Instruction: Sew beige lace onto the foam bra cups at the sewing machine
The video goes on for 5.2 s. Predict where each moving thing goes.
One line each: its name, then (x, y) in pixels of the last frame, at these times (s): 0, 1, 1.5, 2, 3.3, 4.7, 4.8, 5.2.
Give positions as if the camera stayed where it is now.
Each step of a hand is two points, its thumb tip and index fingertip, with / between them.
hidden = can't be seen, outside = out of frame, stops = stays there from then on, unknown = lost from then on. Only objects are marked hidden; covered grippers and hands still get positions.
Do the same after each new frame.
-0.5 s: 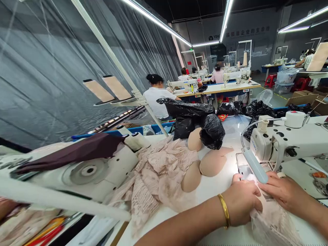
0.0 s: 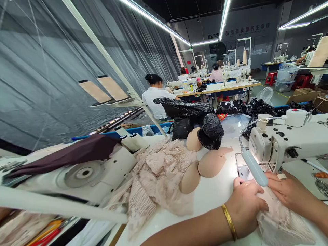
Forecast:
beige lace piece: (277, 215) (264, 204) (260, 190) (256, 187) (261, 180) (261, 184) stops
beige foam bra cup: hidden hidden hidden hidden (253, 190) (249, 179) stops
left hand: (261, 222)/(267, 216) (242, 197)/(246, 199) (248, 188)/(252, 185) (245, 188)/(250, 180) (244, 194)/(254, 195) (242, 182)/(250, 183) stops
right hand: (272, 184)/(261, 186) (273, 187)/(273, 198) (275, 180)/(273, 185) (268, 193)/(262, 186) (281, 193)/(277, 199) (272, 178)/(268, 178) stops

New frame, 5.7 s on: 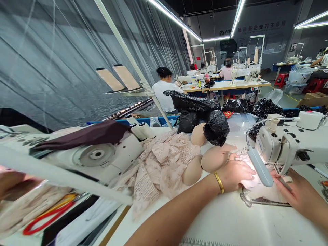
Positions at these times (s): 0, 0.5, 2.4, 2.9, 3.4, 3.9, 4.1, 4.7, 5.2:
beige lace piece: (263, 186) (263, 184) (234, 165) (234, 165) (234, 165) (234, 165) (234, 165) hidden hidden
beige foam bra cup: (253, 178) (252, 173) (244, 159) stops
beige lace piece: hidden hidden outside outside (225, 243) outside outside (239, 175) (245, 178)
left hand: (244, 182)/(251, 183) (247, 184)/(250, 183) (191, 241)/(183, 224) (202, 212)/(195, 212) (196, 174)/(195, 182) (222, 208)/(222, 203) (237, 239)/(237, 211) (244, 194)/(242, 196) (248, 195)/(243, 194)

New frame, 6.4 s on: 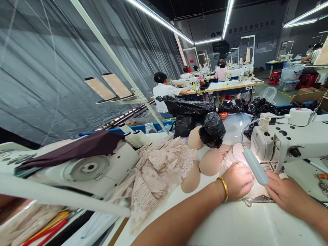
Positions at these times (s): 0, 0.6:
right hand: (267, 185)/(260, 185) (266, 185)/(265, 192)

